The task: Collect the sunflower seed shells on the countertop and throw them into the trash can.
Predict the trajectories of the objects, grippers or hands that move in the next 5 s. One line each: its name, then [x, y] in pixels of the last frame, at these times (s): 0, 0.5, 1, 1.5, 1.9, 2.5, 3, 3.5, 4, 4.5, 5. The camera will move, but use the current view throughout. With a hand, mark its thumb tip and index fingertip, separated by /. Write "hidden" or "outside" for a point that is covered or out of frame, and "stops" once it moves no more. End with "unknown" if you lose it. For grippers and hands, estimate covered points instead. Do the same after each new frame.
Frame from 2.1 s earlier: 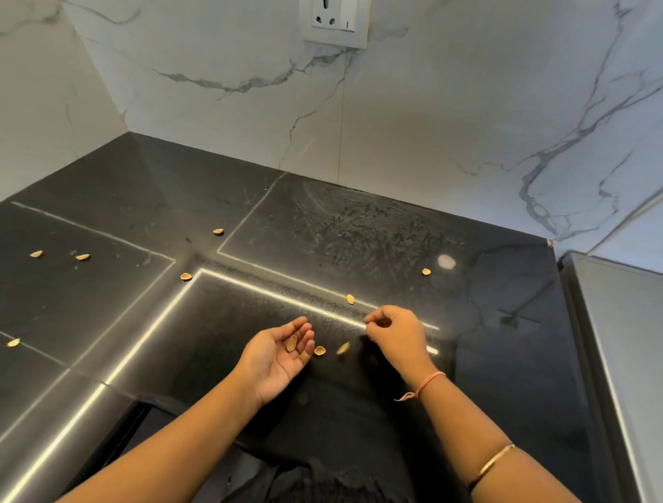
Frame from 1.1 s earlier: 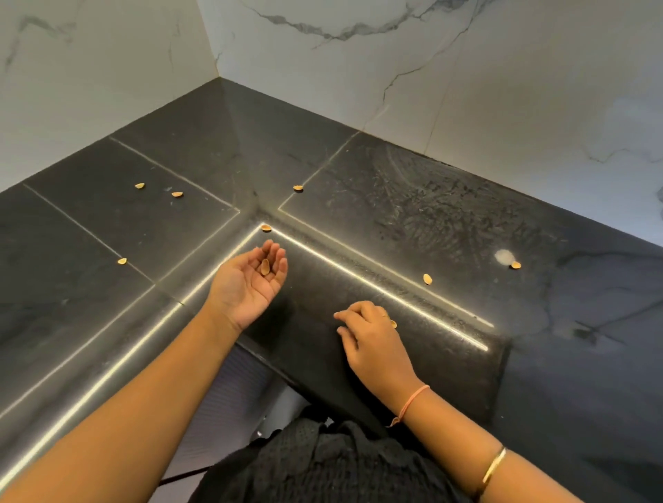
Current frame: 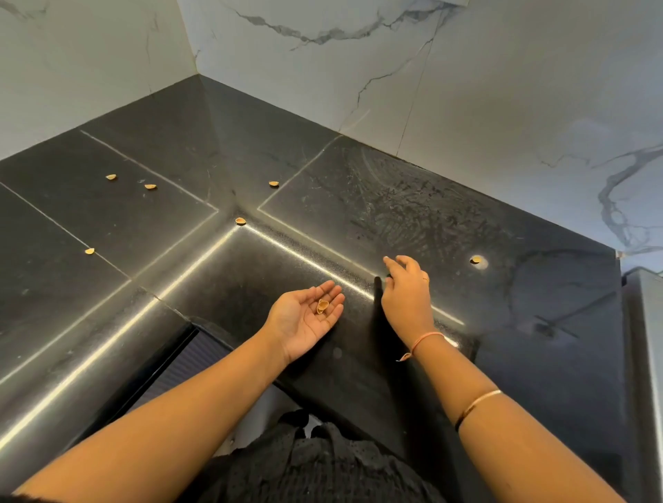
handful of tan shells: [322, 307] [334, 301] [346, 304] [335, 301] [309, 314] [184, 280] [144, 270] [163, 257] [116, 274] [41, 289] [28, 302]
left hand: [321, 291]/[339, 284] [331, 288]/[350, 283] [346, 285]/[363, 281] [334, 284]/[350, 276] [301, 295]/[317, 285] [178, 266]/[194, 253] [136, 256]/[154, 243] [157, 244]/[172, 233] [107, 255]/[122, 241] [32, 276]/[43, 260] [14, 291]/[26, 273]
right hand: [392, 277]/[388, 258] [384, 298]/[380, 296] [376, 273]/[373, 272] [461, 273]/[453, 253] [343, 293]/[330, 289] [259, 214]/[254, 195] [229, 208]/[242, 215] [243, 242]/[237, 246] [102, 266]/[92, 261] [135, 200]/[145, 178] [109, 188]/[107, 177]

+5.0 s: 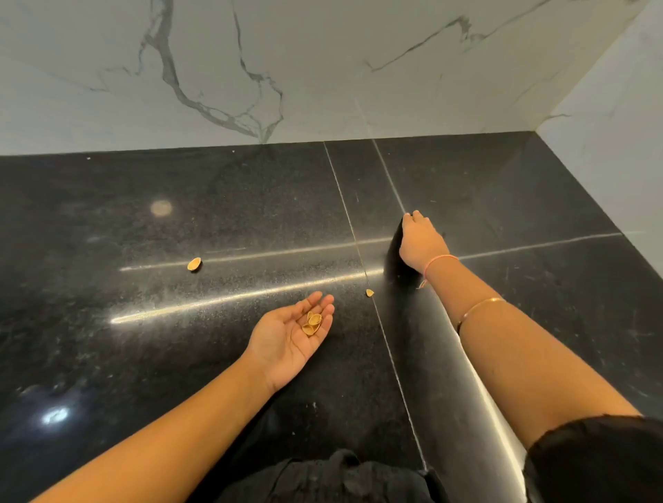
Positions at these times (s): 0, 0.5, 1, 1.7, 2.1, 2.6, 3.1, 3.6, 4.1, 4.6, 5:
handful of tan shells: [312, 324] [312, 331] [317, 364] [306, 420] [165, 444] [86, 440] [92, 416] [57, 432] [135, 444] outside outside
left hand: [308, 304]/[327, 295] [311, 312]/[327, 303] [316, 344]/[336, 335] [299, 397]/[322, 389] [158, 418]/[174, 402] [84, 414]/[101, 401] [94, 389]/[109, 382] [54, 407]/[79, 393] [133, 417]/[162, 414] [319, 489]/outside outside
right hand: [414, 234]/[414, 216] [362, 318]/[353, 282] [384, 339]/[375, 339] [356, 395]/[336, 396] [207, 490]/[199, 452] [148, 446]/[144, 445] [161, 308]/[143, 291] [197, 324]/[188, 313] [136, 450]/[126, 433] outside/[336, 502] outside

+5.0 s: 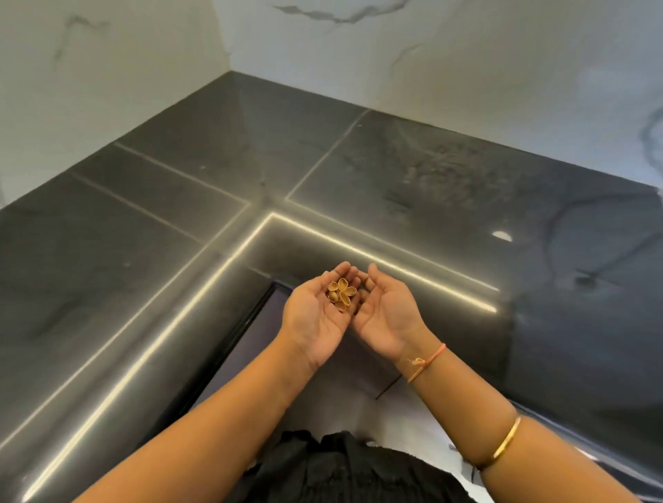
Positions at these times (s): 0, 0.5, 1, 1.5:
handful of tan shells: [342, 294] [518, 315] outside outside
left hand: [332, 275]/[355, 267] [529, 280]/[559, 295] outside unknown
right hand: [366, 266]/[343, 269] [538, 304]/[522, 288] outside unknown

